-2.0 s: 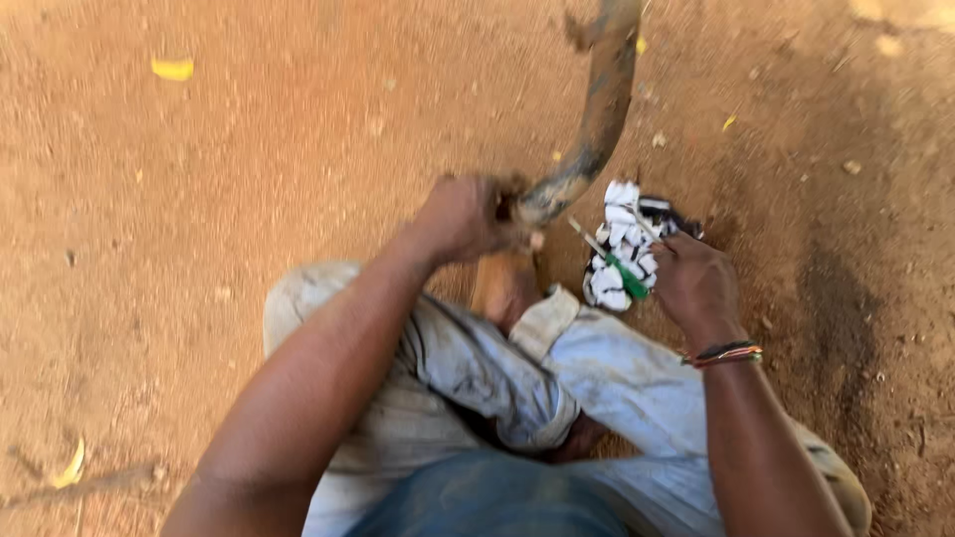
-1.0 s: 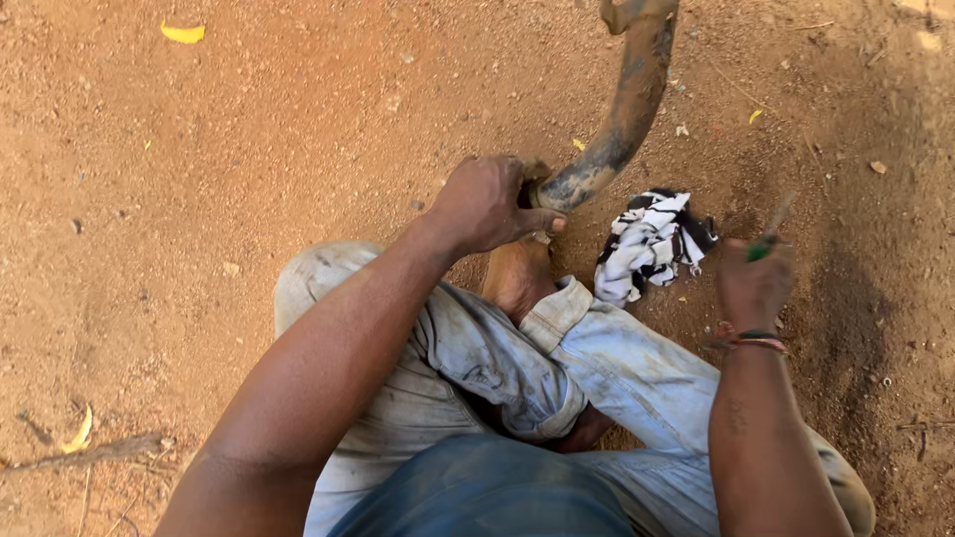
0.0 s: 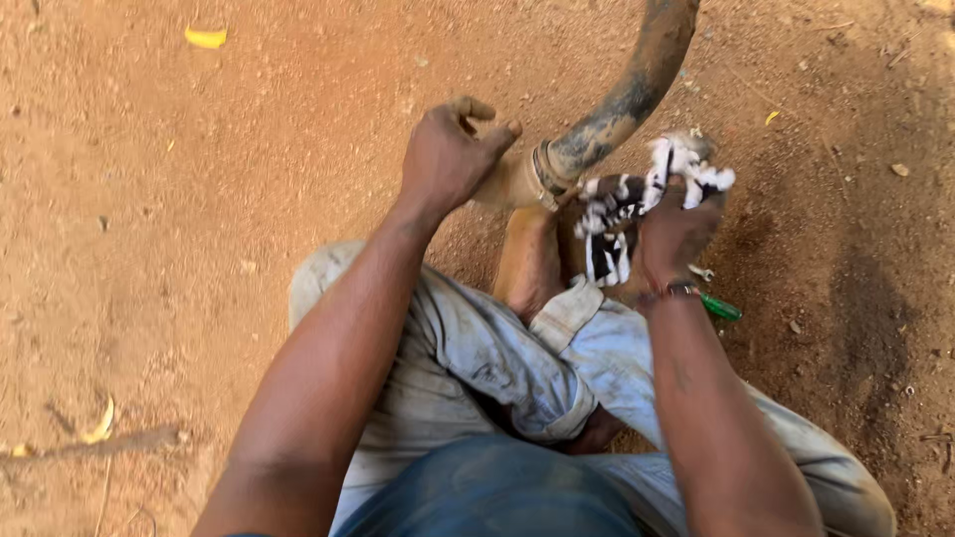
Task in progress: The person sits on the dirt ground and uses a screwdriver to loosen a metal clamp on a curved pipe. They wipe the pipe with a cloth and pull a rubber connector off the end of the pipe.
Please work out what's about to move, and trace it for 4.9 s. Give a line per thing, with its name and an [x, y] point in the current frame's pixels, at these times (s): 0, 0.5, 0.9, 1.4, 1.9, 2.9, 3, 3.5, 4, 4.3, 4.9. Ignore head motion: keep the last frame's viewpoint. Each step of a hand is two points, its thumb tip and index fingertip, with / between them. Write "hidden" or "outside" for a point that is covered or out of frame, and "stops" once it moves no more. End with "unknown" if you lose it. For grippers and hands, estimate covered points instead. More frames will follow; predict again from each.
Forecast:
curved metal pipe: [651, 78] [674, 91] [685, 76] [675, 73] [675, 73] [671, 74] [680, 70] [676, 76] [669, 83] [669, 86] [683, 79]
rubber elbow connector with clamps: [515, 179] [538, 207] [553, 197] [557, 201] [551, 194] [543, 197] [549, 195] [550, 195] [541, 206] [546, 206] [552, 187]
black and white striped cloth: [639, 201] [545, 294] stops
small steel wrench: [700, 272] [700, 272] [681, 254] [673, 250] [684, 203] [582, 234] [592, 235] [644, 245] [702, 256] [741, 263] [599, 234]
left hand: [518, 127]/[486, 118] [555, 166]/[523, 167] [568, 251]/[553, 151] [567, 228]/[568, 135] [562, 228]/[550, 173] [538, 232]/[552, 177] [541, 224]/[557, 177] [554, 227]/[560, 169] [535, 239]/[562, 177] [534, 234]/[554, 186] [550, 225]/[561, 167]
right hand: [632, 189]/[644, 176] [580, 334]/[567, 328] [701, 252]/[705, 245] [677, 261]/[688, 254] [720, 225]/[706, 208] [624, 282]/[617, 283] [667, 259]/[662, 267] [724, 293]/[701, 287] [656, 317]/[643, 292] [680, 307]/[668, 293] [600, 256]/[601, 263]

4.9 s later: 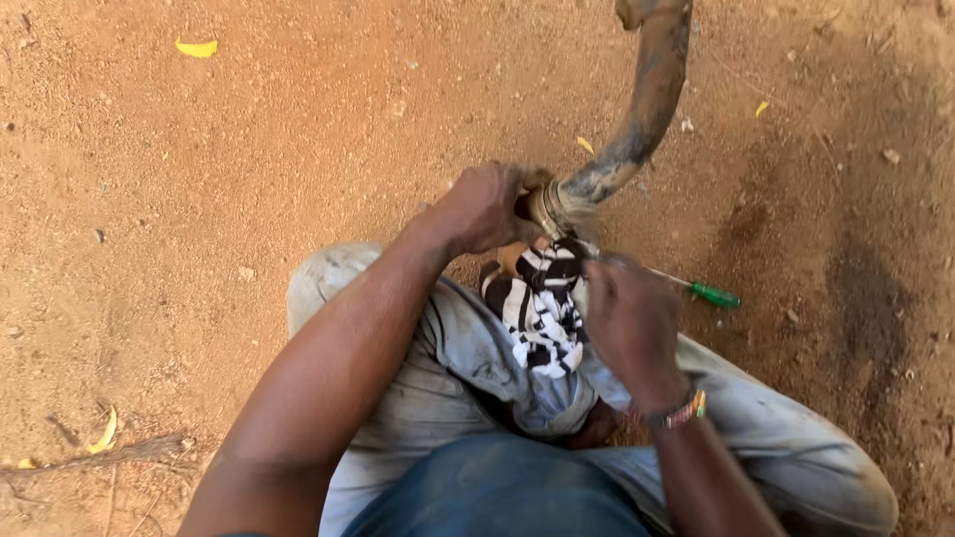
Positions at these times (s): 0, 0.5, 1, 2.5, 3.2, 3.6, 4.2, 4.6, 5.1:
curved metal pipe: [655, 95] [657, 77] [642, 72] [627, 62] [621, 78] [614, 73] [602, 74] [593, 82] [588, 77]
rubber elbow connector with clamps: [540, 206] [533, 203] [528, 207] [491, 194] [510, 205] [509, 206] [499, 208] stops
green-handled screwdriver: [695, 288] [695, 288] [695, 288] [675, 260] [617, 235] [601, 231] [561, 216] [529, 261] [524, 253]
small steel wrench: [585, 251] [579, 264] [554, 298] stops
left hand: [541, 243]/[548, 186] [547, 257]/[541, 180] [537, 245]/[520, 199] [491, 204]/[483, 168] [528, 247]/[506, 186] [530, 255]/[504, 188] [530, 244]/[509, 189] [510, 242]/[498, 192] [530, 248]/[493, 211]
right hand: [592, 271]/[593, 276] [600, 282]/[616, 295] [571, 313]/[582, 312] [675, 244]/[673, 237] [638, 247]/[628, 235] [625, 229]/[622, 228] [580, 196]/[584, 199] [545, 278]/[537, 261] [543, 185]/[552, 185]

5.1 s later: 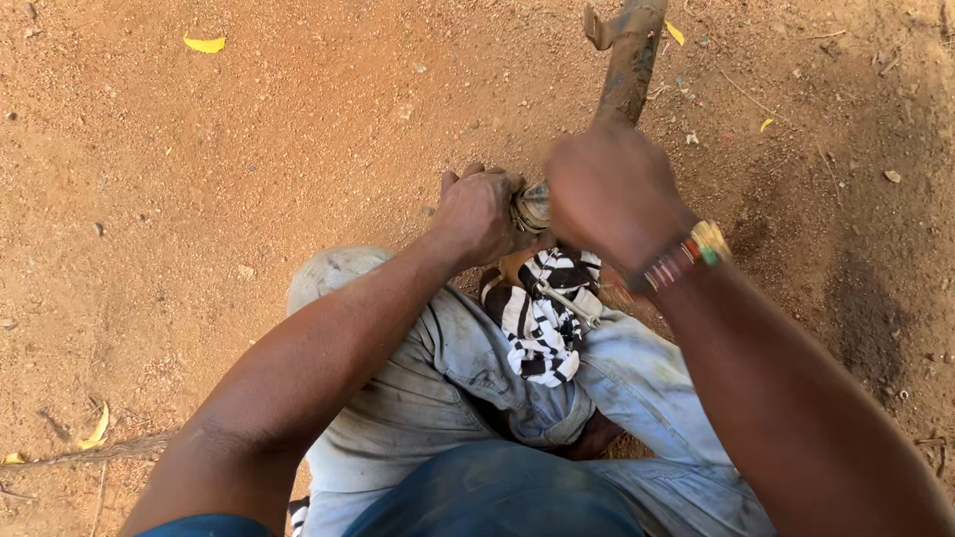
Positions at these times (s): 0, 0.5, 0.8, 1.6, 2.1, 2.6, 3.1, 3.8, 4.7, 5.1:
curved metal pipe: [624, 87] [629, 97] [633, 106] [629, 109] [614, 115] [624, 88] [637, 87] [624, 44] [723, 25] [716, 16]
rubber elbow connector with clamps: [519, 209] [522, 200] [529, 213] [531, 216] [521, 220] [535, 232] [541, 230] [553, 210] [588, 208] [597, 185]
green-handled screwdriver: [552, 261] [547, 253] [543, 247] [615, 259] [556, 252] [589, 220] [640, 218] hidden [600, 257] [600, 257]
left hand: [550, 254]/[514, 214] [521, 219]/[524, 199] [547, 252]/[522, 208] [530, 252]/[517, 215] [530, 248]/[509, 211] [532, 257]/[519, 218] [528, 246]/[516, 224] [547, 244]/[531, 221] [595, 205]/[608, 191] [589, 213]/[573, 174]
right hand: [570, 192]/[579, 192] [542, 222]/[550, 230] [563, 273]/[565, 256] [635, 241]/[626, 236] [568, 275]/[576, 260] [599, 237]/[602, 216] [610, 238]/[642, 239] [577, 145]/[581, 166] [658, 102]/[661, 106] [640, 110]/[652, 114]

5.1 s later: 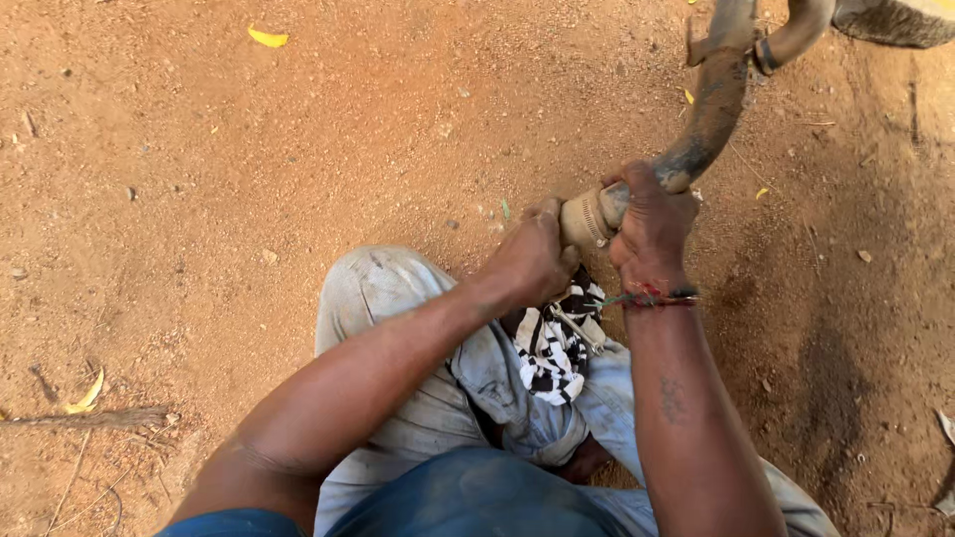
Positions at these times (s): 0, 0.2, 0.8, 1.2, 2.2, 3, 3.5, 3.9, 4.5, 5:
curved metal pipe: [718, 101] [707, 96] [763, 64] [867, 49] [663, 76] [663, 76] [663, 76] [663, 76] [698, 99] outside
rubber elbow connector with clamps: [579, 224] [558, 244] [620, 202] [564, 236] [569, 191] [576, 197] [548, 157] [494, 134] [496, 143] [513, 151]
left hand: [569, 248]/[558, 211] [564, 264]/[570, 224] [640, 224]/[630, 203] [576, 223]/[581, 193] [592, 232]/[590, 150] [583, 227]/[576, 159] [530, 155]/[559, 147] [490, 124]/[488, 112] [492, 127]/[491, 117] [513, 136]/[515, 127]
right hand: [626, 165]/[634, 170] [623, 164]/[630, 163] [691, 102]/[691, 114] [747, 98]/[743, 109] [650, 217]/[638, 222] [588, 253]/[598, 211] [567, 242]/[602, 175] [598, 261]/[605, 242] [578, 205]/[579, 208] outside/[922, 65]

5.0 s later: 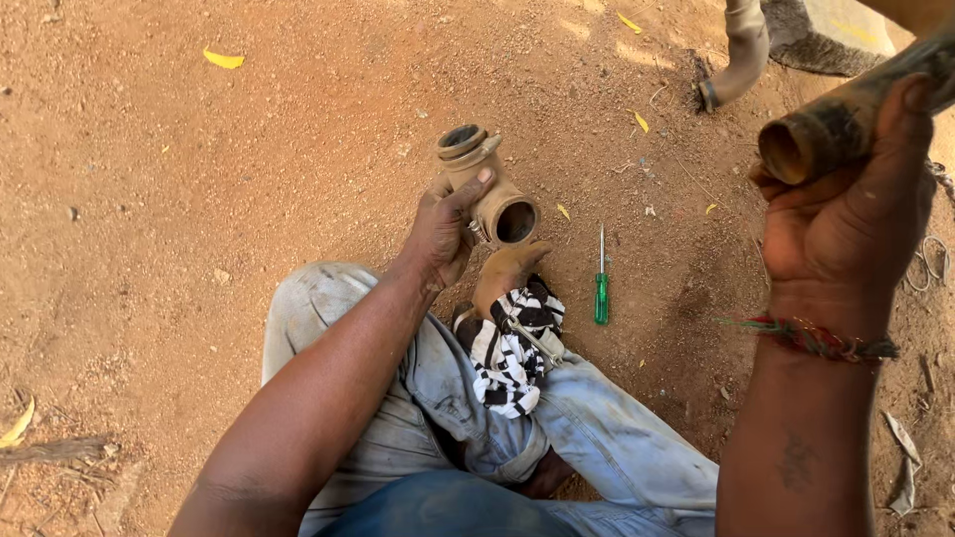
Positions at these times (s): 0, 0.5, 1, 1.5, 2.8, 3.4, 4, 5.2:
curved metal pipe: [873, 104] outside outside [838, 112] outside outside outside [802, 134]
rubber elbow connector with clamps: [486, 185] [490, 190] [490, 197] [469, 185] [500, 207] [500, 211] stops
left hand: [485, 172]/[488, 161] [489, 175]/[495, 168] [490, 179]/[493, 169] [474, 166]/[476, 163] [502, 183]/[521, 198] [504, 185]/[520, 203] stops
right hand: [897, 131]/[846, 105] outside outside/[950, 81] [747, 181]/[744, 183] outside outside outside [789, 171]/[752, 155]

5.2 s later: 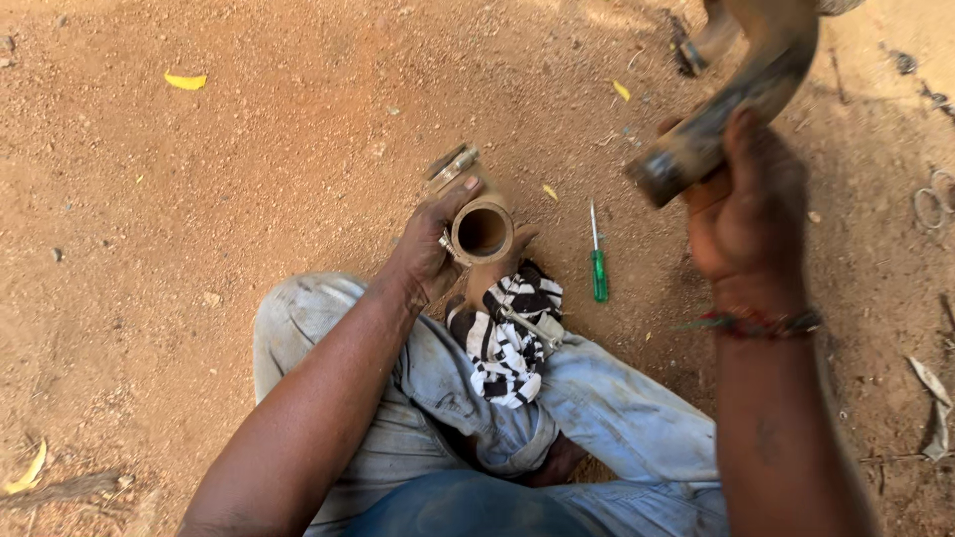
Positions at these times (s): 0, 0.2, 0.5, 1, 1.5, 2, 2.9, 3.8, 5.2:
curved metal pipe: [764, 78] [696, 123] [627, 159] [658, 184] [585, 186] [581, 170] [563, 177] stops
rubber elbow connector with clamps: [470, 206] [472, 212] [473, 215] [465, 214] [444, 208] [448, 212] [475, 242] [485, 246] [450, 212]
left hand: [468, 182]/[488, 196] [473, 182]/[492, 198] [475, 187]/[498, 208] [463, 188]/[484, 203] [443, 184]/[457, 197] [458, 194]/[454, 196] [491, 236]/[472, 217] [497, 257]/[473, 218] [448, 258]/[411, 171]
right hand: [755, 120]/[718, 107] [665, 182]/[645, 168] [575, 229]/[581, 231] [630, 282]/[637, 278] [675, 323]/[689, 315] [718, 272]/[719, 275] [480, 298]/[500, 240] [477, 300]/[502, 253] [486, 268]/[518, 195]

